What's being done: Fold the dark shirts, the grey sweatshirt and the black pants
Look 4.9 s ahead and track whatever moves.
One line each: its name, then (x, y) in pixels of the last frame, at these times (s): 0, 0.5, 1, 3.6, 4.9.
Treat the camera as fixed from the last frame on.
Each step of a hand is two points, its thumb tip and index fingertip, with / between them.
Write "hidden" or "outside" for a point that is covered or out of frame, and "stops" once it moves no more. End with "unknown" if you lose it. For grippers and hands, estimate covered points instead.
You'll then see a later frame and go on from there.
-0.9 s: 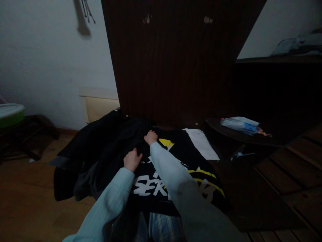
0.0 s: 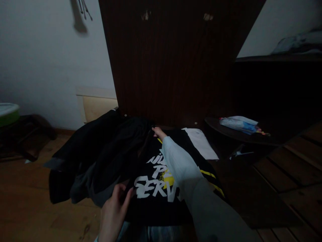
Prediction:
black T-shirt with white and yellow print: (166, 176) (169, 177) (171, 175) (179, 179) (184, 181)
left hand: (129, 191)/(126, 190) (156, 218)/(164, 203) (161, 217)/(172, 201) (161, 176)/(159, 163) (187, 145)/(190, 144)
right hand: (152, 129)/(150, 130) (162, 127)/(161, 129) (161, 134)/(161, 133) unknown

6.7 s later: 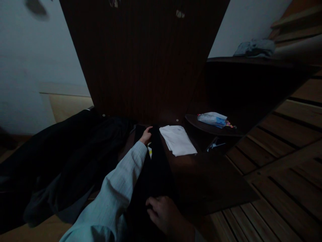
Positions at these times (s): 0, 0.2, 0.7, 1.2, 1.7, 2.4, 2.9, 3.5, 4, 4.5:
black T-shirt with white and yellow print: (153, 175) (152, 173) (149, 175) (148, 170) (148, 171) (148, 168) (145, 164) (145, 167) stops
left hand: (152, 135)/(154, 125) (151, 136)/(154, 129) (146, 146)/(143, 140) (143, 136)/(143, 132) (142, 144)/(142, 143) (140, 145)/(142, 139) (133, 162)/(135, 159) (120, 203)/(122, 203) (118, 207)/(120, 203) (117, 207)/(120, 202)
right hand: (151, 212)/(145, 208) (157, 187)/(154, 185) (149, 149)/(151, 142) (148, 138)/(150, 133) (150, 136)/(151, 132) (145, 143)/(148, 137) (159, 158)/(156, 154) (173, 198)/(168, 195) (175, 198)/(170, 197) (142, 213)/(144, 201)

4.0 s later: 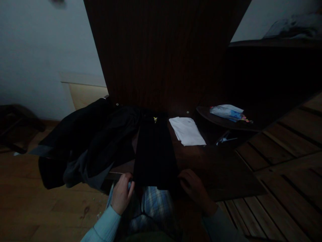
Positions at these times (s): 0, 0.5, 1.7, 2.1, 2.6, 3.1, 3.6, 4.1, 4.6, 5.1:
black T-shirt with white and yellow print: (156, 152) (156, 153) (158, 153) (157, 154) (155, 152) (154, 155) (152, 154) (150, 156) (152, 155) (152, 153)
left hand: (132, 181)/(134, 178) (132, 180)/(134, 177) (135, 179)/(136, 178) (145, 183)/(138, 175) (143, 175)/(141, 174) (141, 177)/(138, 178) (128, 179)/(127, 171) (117, 183)/(115, 179) (131, 182)/(138, 172) (142, 170)/(148, 164)
right hand: (182, 180)/(177, 179) (152, 188)/(154, 179) (156, 174)/(153, 173) (155, 167)/(153, 167) (143, 149)/(141, 148) (139, 146)/(137, 146) (150, 161)/(147, 160) (148, 190)/(147, 188) (166, 158)/(169, 157) (168, 172)/(170, 158)

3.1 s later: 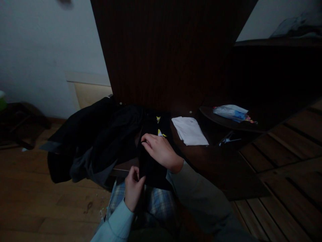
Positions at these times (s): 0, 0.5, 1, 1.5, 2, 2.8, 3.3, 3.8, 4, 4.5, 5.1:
black T-shirt with white and yellow print: (157, 153) (155, 153) (153, 154) (155, 153) (155, 152) (151, 152) (151, 152) (150, 150) (151, 150) (151, 151) (160, 147)
left hand: (143, 175)/(141, 176) (131, 177)/(130, 168) (120, 180)/(119, 176) (134, 179)/(141, 169) (145, 168)/(151, 163) (144, 165)/(150, 161) (147, 164)/(149, 165) (147, 163)/(151, 160) (148, 164)/(151, 160) (146, 160)/(149, 157) (162, 148)/(164, 142)
right hand: (143, 144)/(141, 144) (153, 159)/(150, 158) (150, 187)/(149, 185) (169, 157)/(172, 156) (170, 171)/(172, 157) (162, 150)/(161, 143) (158, 145)/(161, 138) (158, 125)/(161, 125) (159, 121)/(161, 123) (152, 137)/(156, 129) (164, 140)/(164, 133)

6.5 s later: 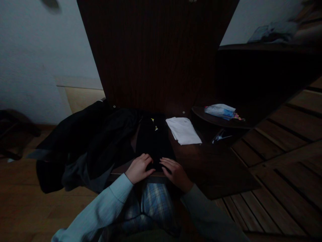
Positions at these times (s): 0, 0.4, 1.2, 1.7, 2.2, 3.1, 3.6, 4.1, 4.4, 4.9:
black T-shirt with white and yellow print: (155, 145) (154, 148) (153, 149) (153, 148) (153, 150) (154, 152) (154, 153) (153, 154) (153, 153) (154, 161)
left hand: (155, 170)/(152, 165) (150, 167)/(152, 168) (151, 173)/(155, 169) (147, 174)/(155, 171) (150, 177)/(155, 177) (137, 167)/(138, 165) (131, 179)/(141, 170) (129, 180)/(140, 172) (129, 180)/(140, 172) (133, 197)/(138, 192)
right hand: (163, 168)/(157, 163) (169, 158)/(164, 153) (159, 138)/(155, 133) (158, 131)/(156, 130) (157, 121)/(156, 122) (159, 139)/(158, 134) (175, 183)/(165, 172) (176, 182)/(165, 172) (176, 181)/(164, 173) (181, 197)/(170, 190)

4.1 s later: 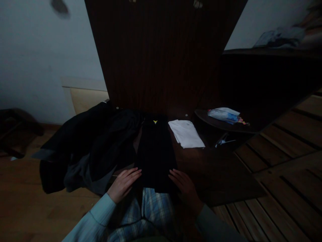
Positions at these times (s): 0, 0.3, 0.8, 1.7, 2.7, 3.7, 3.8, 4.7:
black T-shirt with white and yellow print: (156, 156) (156, 155) (157, 164) (156, 146) (156, 141) (156, 142) (156, 142) (159, 149)
left hand: (131, 183)/(142, 174) (131, 183)/(142, 175) (136, 201)/(141, 195) (144, 139)/(145, 132) (143, 137)/(147, 135) (141, 156)/(135, 141) (142, 156)/(137, 141) (144, 165)/(149, 160)
right hand: (179, 186)/(167, 175) (179, 185)/(167, 176) (184, 202)/(173, 194) (169, 145)/(168, 141) (171, 136)/(167, 136) (173, 158)/(179, 150) (173, 159)/(177, 151) (180, 169)/(175, 164)

